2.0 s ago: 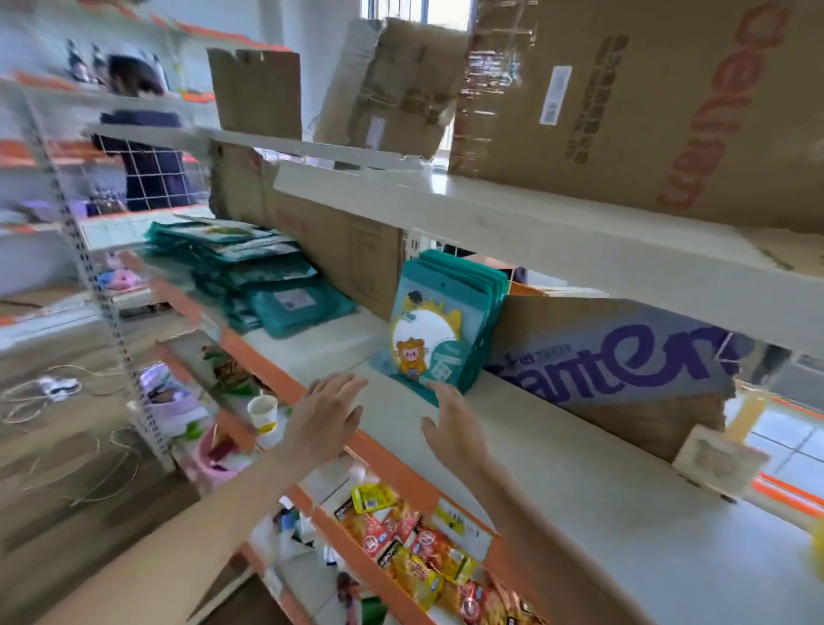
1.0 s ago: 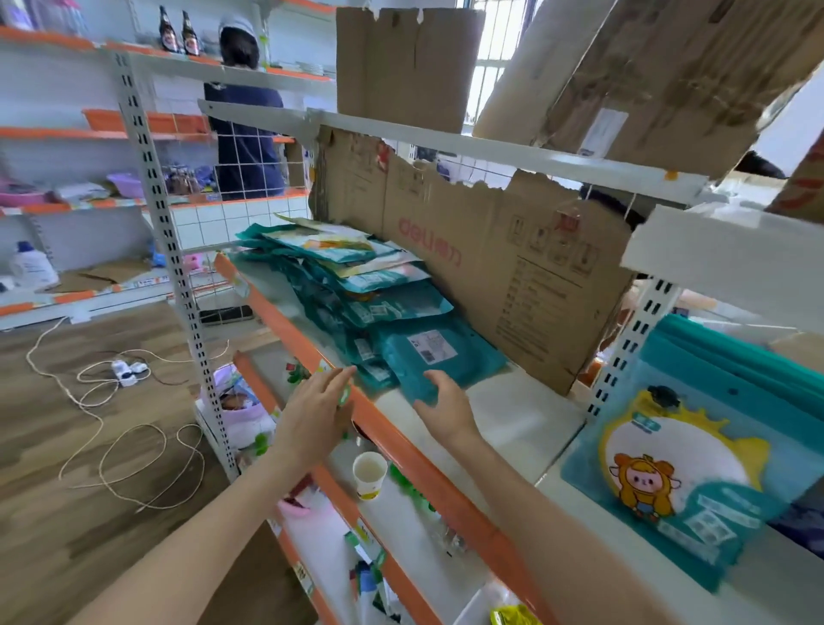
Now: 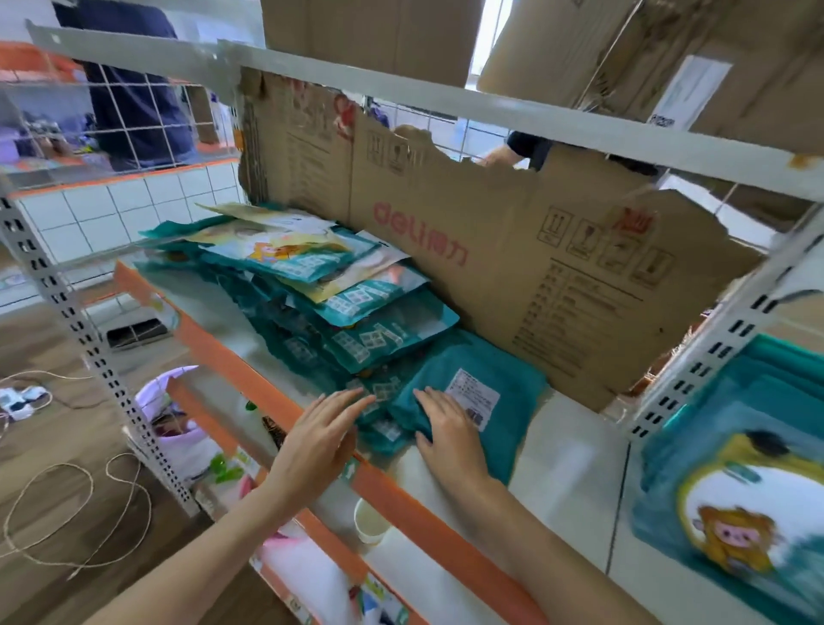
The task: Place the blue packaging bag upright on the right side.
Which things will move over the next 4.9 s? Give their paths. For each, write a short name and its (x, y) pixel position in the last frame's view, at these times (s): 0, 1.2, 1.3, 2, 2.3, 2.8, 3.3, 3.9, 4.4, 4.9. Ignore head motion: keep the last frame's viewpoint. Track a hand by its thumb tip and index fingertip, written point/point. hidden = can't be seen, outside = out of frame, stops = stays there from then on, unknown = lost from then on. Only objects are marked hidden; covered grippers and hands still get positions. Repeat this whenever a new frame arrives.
blue packaging bag with cartoon girl: (476, 399) (577, 430) (585, 437) (585, 471) (606, 491) (775, 524) (776, 514) (782, 510) (784, 509) (792, 518)
left hand: (354, 414)/(371, 396) (510, 459)/(506, 420) (514, 458)/(507, 423) (536, 476)/(541, 437) (547, 494)/(569, 451) (685, 520)/(735, 490) (698, 515)/(711, 465) (699, 525)/(712, 462) (694, 529)/(708, 459) (676, 530)/(698, 465)
right hand: (417, 423)/(418, 378) (623, 442)/(668, 429) (638, 460)/(685, 450) (669, 565)/(747, 555) (681, 592)/(745, 556) outside outside outside (810, 597)/outside (789, 597)/outside

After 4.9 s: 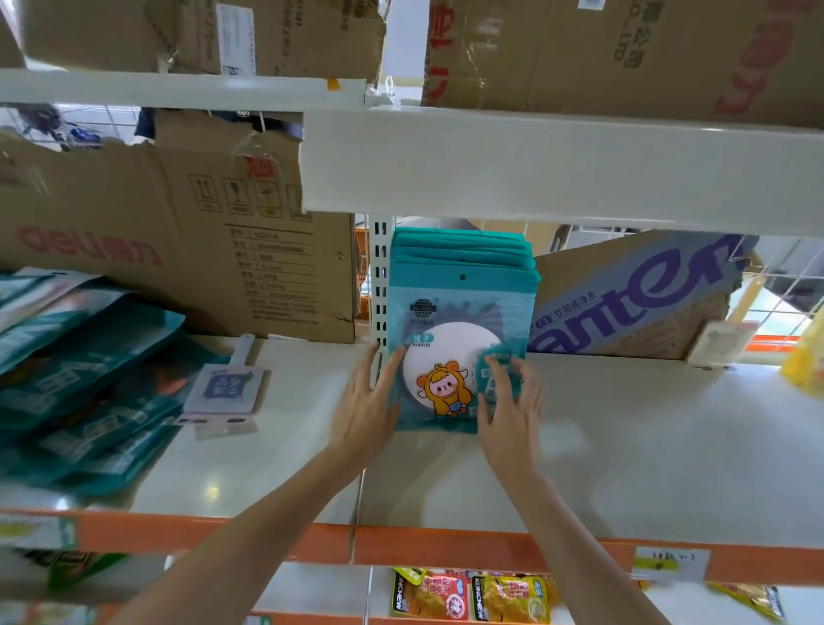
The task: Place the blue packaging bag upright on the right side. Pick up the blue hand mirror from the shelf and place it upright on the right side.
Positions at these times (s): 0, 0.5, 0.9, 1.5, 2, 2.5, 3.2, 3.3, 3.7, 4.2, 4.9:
blue square hand mirror: (224, 388) (224, 388) (229, 386) (258, 406) (380, 410) (716, 485) (810, 449) (804, 434) (762, 384) (734, 347) (729, 350)
left hand: (404, 400)/(396, 344) (243, 395)/(227, 358) (188, 404)/(186, 380) (216, 424)/(215, 394) (348, 443)/(335, 403) (688, 523)/(694, 481) (794, 466)/(784, 425) (792, 450)/(776, 411) (759, 400)/(742, 366) (726, 361)/(714, 333) (706, 362)/(703, 333)
right hand: (480, 401)/(487, 363) (329, 401)/(330, 371) (246, 393)/(255, 369) (276, 412)/(279, 384) (411, 427)/(416, 392) (764, 521)/(796, 494) outside outside (790, 399)/(815, 363) (759, 355)/(767, 324) (739, 358)/(767, 329)

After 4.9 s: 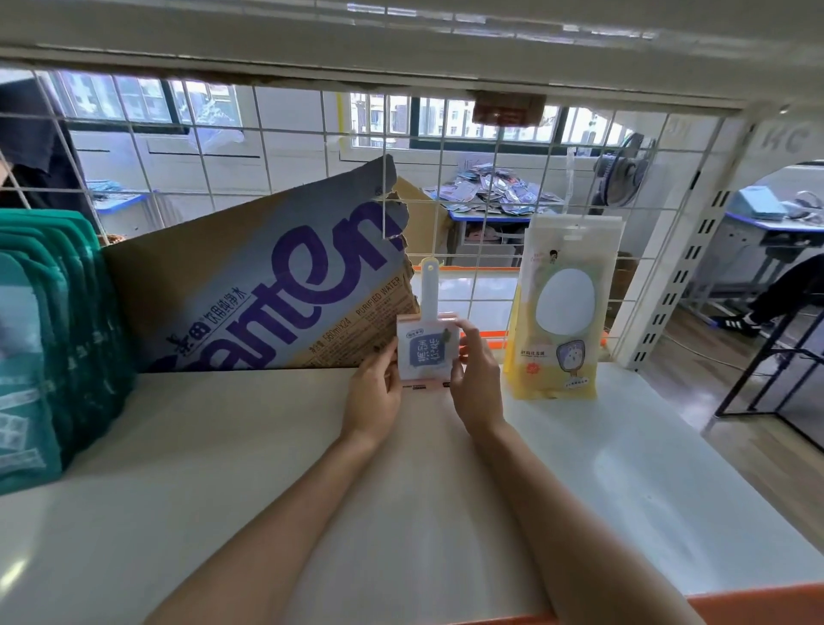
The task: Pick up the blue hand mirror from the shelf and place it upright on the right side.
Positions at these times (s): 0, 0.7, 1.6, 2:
left hand: (399, 366)/(397, 331) (410, 370)/(399, 326) (370, 388)/(367, 341) (148, 518)/(166, 439)
right hand: (446, 358)/(453, 321) (444, 364)/(450, 320) (429, 384)/(421, 334) (241, 444)/(234, 378)

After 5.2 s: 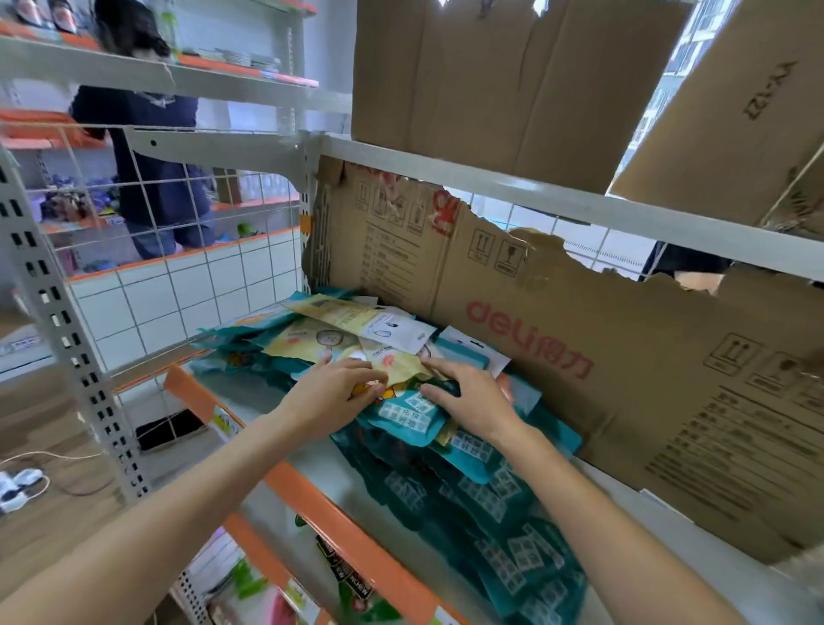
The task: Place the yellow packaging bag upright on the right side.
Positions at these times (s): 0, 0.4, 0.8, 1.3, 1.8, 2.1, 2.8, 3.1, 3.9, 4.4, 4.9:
yellow and white packaging bag: (364, 321) (364, 321) (350, 324) (358, 297) (452, 288) (495, 330) (486, 414) (464, 366) (471, 315) (523, 353) (733, 531)
left hand: (382, 380)/(391, 372) (375, 370)/(381, 360) (307, 338)/(317, 327) (287, 339)/(300, 325) (393, 319)/(390, 265) (462, 319)/(469, 255) (475, 364)/(476, 342) (443, 331)/(450, 315) (440, 294)/(431, 287) (493, 361)/(483, 298) (707, 516)/(723, 476)
right hand: (420, 383)/(421, 351) (424, 357)/(428, 336) (356, 341)/(363, 312) (381, 303)/(372, 312) (469, 280)/(464, 276) (516, 315)/(506, 311) (516, 379)/(505, 368) (569, 378)/(557, 346) (493, 353)/(507, 336) (557, 358)/(590, 323) (786, 549)/outside

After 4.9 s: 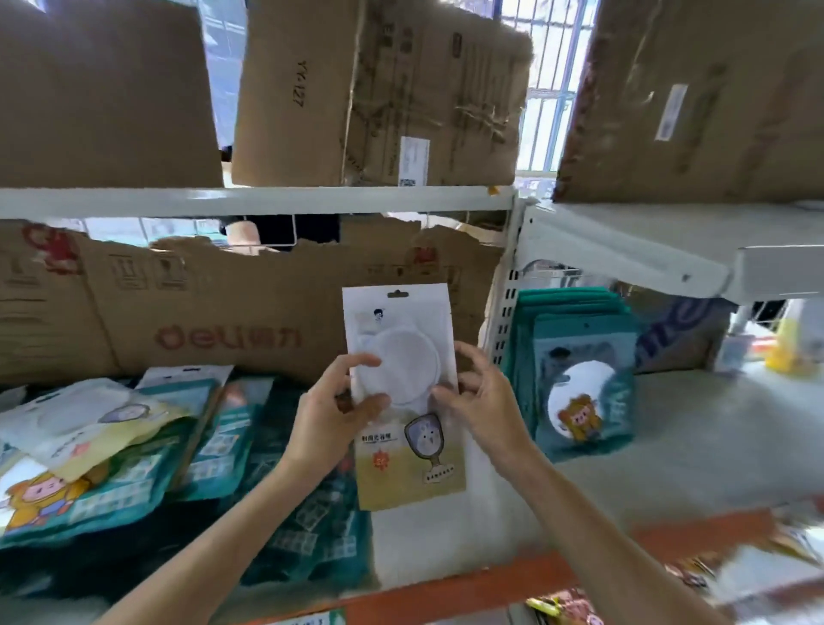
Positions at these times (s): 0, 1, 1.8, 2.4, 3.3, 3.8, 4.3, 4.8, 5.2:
yellow and white packaging bag: (404, 394) outside outside (822, 359) (767, 336) (772, 329) (773, 329) (781, 329) (781, 329)
left hand: (388, 396)/(381, 365) outside outside outside (804, 361)/(821, 321) (807, 363)/outside (809, 363)/(817, 323) (820, 359)/outside (821, 360)/outside
right hand: (427, 386)/(445, 342) outside outside outside outside outside outside outside outside

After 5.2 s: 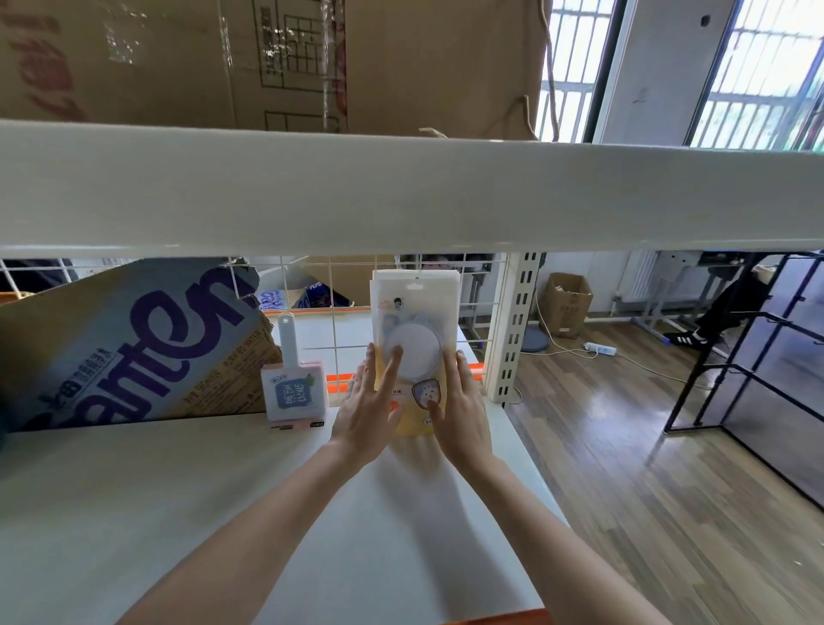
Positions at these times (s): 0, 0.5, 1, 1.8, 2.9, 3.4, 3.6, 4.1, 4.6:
left hand: (404, 406)/(401, 348) (405, 399)/(403, 342) (356, 452)/(348, 394) outside unknown
right hand: (432, 391)/(451, 343) (435, 395)/(451, 342) (399, 433)/(402, 378) outside outside outside outside outside outside

